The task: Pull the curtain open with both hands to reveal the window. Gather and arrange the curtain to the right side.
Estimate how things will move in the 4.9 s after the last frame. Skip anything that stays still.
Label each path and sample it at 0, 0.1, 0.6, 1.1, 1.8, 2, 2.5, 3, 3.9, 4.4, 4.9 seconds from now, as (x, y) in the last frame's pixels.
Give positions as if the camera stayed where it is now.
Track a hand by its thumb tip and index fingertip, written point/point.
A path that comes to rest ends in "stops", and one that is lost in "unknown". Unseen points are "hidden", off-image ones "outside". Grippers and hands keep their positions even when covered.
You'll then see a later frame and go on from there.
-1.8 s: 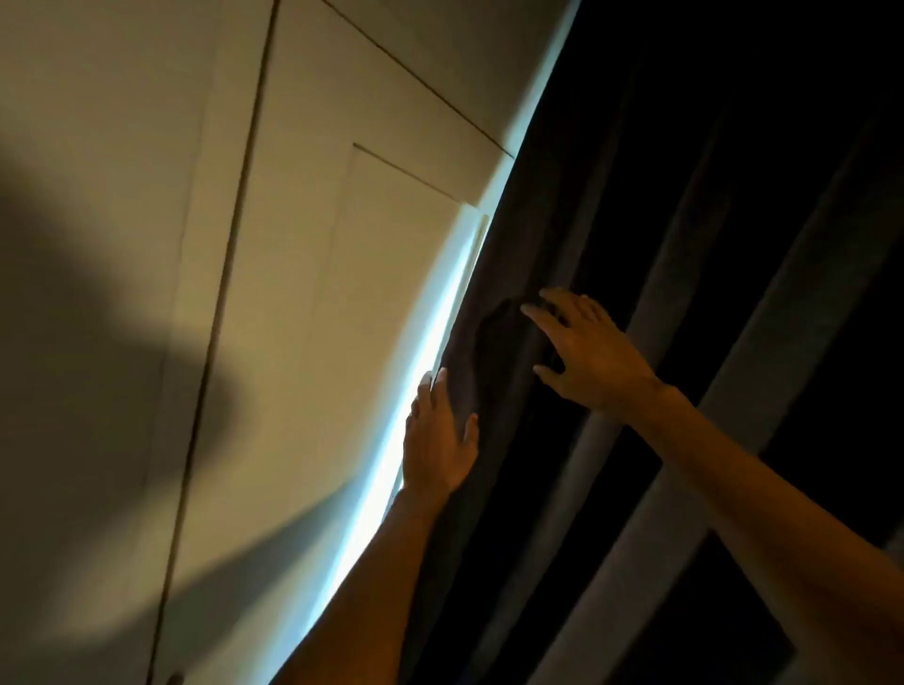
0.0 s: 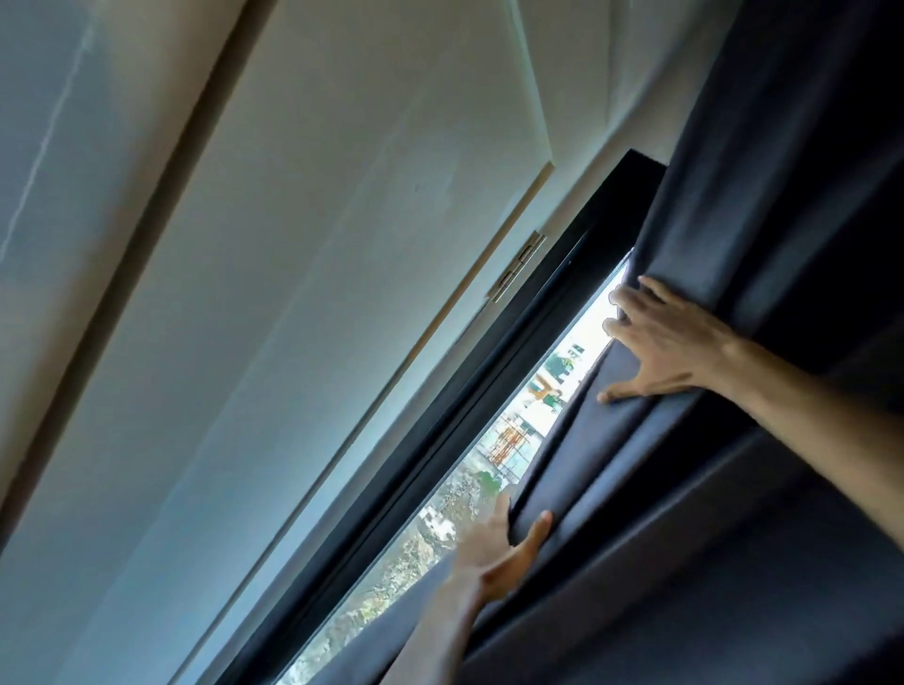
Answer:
dark gray curtain: (720, 410) (717, 408) (686, 435) (694, 459) (811, 519) (865, 555) outside outside outside outside outside
left hand: (551, 511)/(512, 490) (552, 516)/(516, 496) (552, 550)/(522, 505) (519, 501)/(498, 479) (629, 522)/(597, 493) (660, 554)/(621, 518) (795, 675)/(733, 621) outside outside outside outside
right hand: (604, 399)/(609, 322) (601, 398)/(614, 323) (562, 366)/(581, 335) (588, 422)/(605, 380) (658, 461)/(672, 410) (698, 494)/(707, 436) (847, 611)/(832, 516) outside outside outside outside

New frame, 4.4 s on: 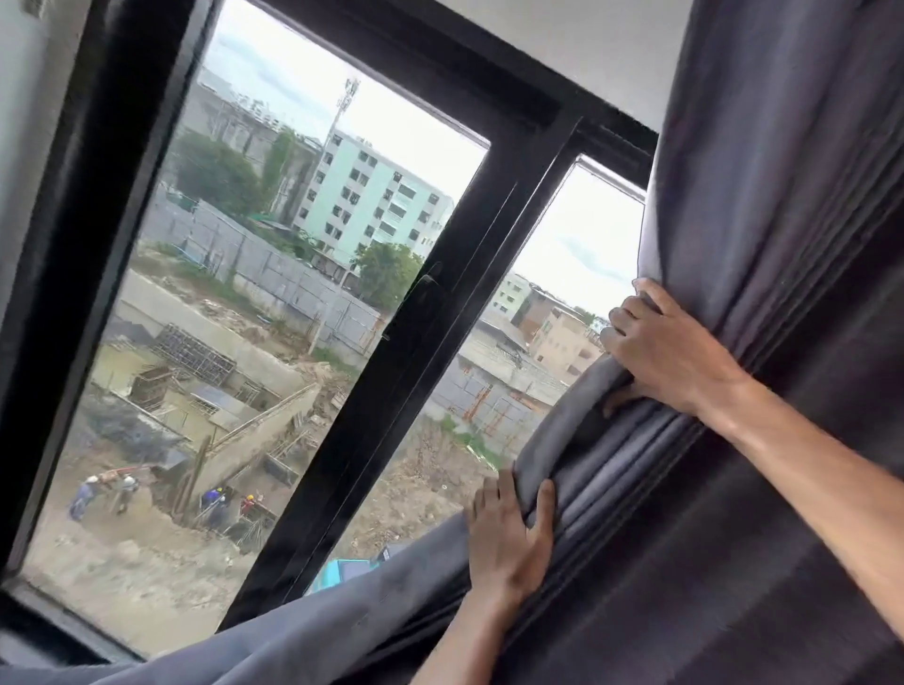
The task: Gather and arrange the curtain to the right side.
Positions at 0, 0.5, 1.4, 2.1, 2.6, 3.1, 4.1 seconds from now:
dark gray curtain: (699, 445) (872, 555) outside outside outside outside outside
left hand: (547, 482)/(510, 454) (696, 562)/(648, 534) outside/(870, 675) outside/(878, 683) outside outside outside
right hand: (616, 399)/(634, 346) (764, 482)/(783, 441) outside outside outside outside outside

